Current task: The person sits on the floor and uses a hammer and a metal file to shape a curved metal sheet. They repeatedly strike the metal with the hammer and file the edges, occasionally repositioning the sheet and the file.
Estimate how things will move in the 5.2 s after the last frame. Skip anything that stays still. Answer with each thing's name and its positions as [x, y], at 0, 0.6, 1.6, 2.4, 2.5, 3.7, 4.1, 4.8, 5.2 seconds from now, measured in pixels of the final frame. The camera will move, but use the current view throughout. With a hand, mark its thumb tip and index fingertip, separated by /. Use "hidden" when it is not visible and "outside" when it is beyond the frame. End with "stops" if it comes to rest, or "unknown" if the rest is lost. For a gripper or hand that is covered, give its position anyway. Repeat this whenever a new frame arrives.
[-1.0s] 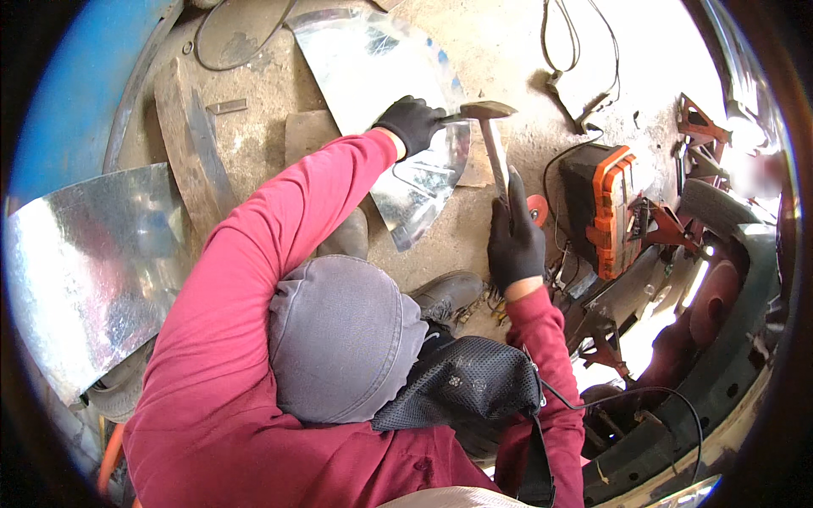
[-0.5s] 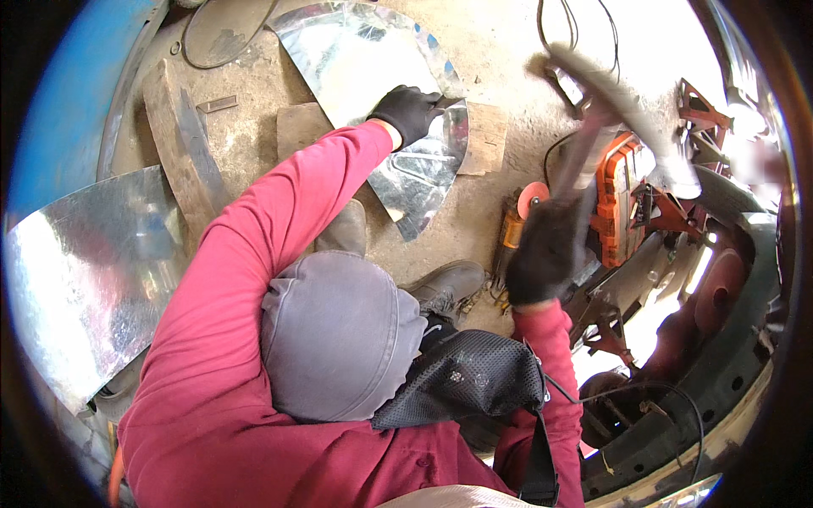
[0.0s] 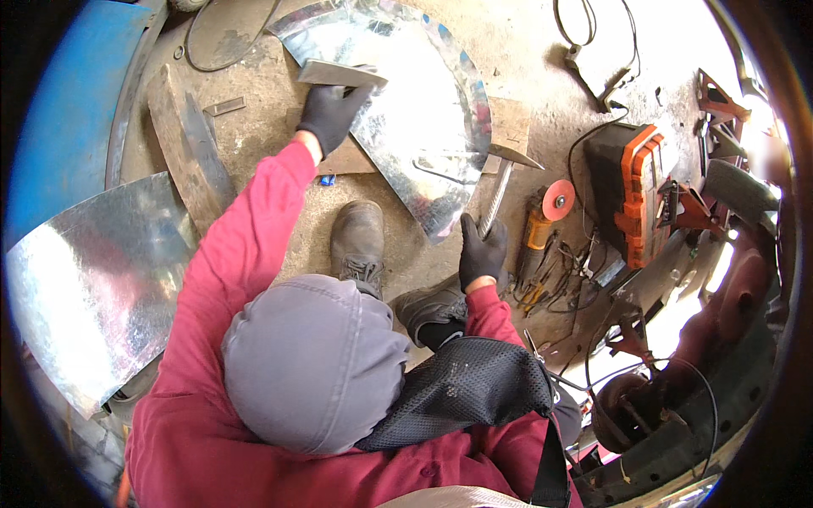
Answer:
hammer with metal handle: [499, 190] [488, 200] [515, 150] [490, 156] [495, 155] [476, 152] [491, 152] [525, 155] [516, 151]
flat metal file (chisel-like bar): [342, 76] [373, 86] [409, 89] [403, 105] [402, 102] [426, 105] [425, 112] [416, 101] [427, 104]
left hand: [372, 85]/[374, 75] [385, 109]/[368, 116] [407, 111]/[400, 108] [409, 120]/[396, 123] [409, 119]/[394, 123] [423, 119]/[409, 118] [426, 121]/[416, 116] [424, 113]/[414, 111] [429, 114]/[417, 112]
right hand: [467, 221]/[478, 229] [461, 225]/[463, 236] [504, 218]/[520, 188] [491, 227]/[506, 186] [495, 228]/[512, 187] [497, 217]/[511, 175] [499, 221]/[514, 177] [521, 222]/[541, 179] [517, 220]/[535, 175]

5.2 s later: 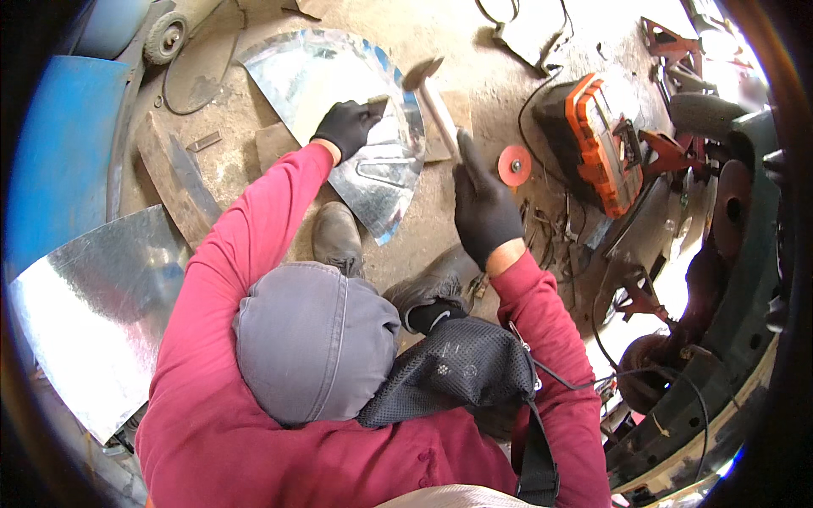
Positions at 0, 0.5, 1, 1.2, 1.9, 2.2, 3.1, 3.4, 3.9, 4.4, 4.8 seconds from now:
hammer with metal handle: [440, 117] [469, 97] [477, 176] [452, 190] [438, 167] [433, 147] [409, 128] [446, 150] [445, 133] [471, 119] [377, 182]
flat metal file (chisel-like bar): [376, 108] [386, 105] [306, 84] [309, 104] [344, 101] [351, 104] [368, 116] [322, 109] [308, 179] [322, 142] [302, 94]
half-round shiny metal sheet with embossed ribs: [348, 117] [348, 117] [348, 117] [348, 117] [348, 117] [348, 117] [348, 117] [348, 117] [350, 119] [388, 122] [379, 129]
left hand: [379, 116]/[370, 117] [391, 113]/[380, 115] [327, 101]/[319, 113] [329, 118]/[317, 134] [354, 119]/[340, 124] [353, 120]/[344, 122] [360, 128]/[358, 123] [333, 126]/[323, 137] [326, 188]/[328, 186] [345, 159]/[348, 159] [308, 116]/[303, 120]
right hand: [458, 176]/[462, 132] [471, 164]/[482, 121] [471, 216]/[481, 202] [454, 226]/[463, 212] [447, 213]/[454, 192] [444, 202]/[453, 178] [432, 185]/[440, 151] [438, 195]/[446, 193] [427, 159]/[437, 158] [455, 153]/[458, 153] [351, 212]/[357, 213]

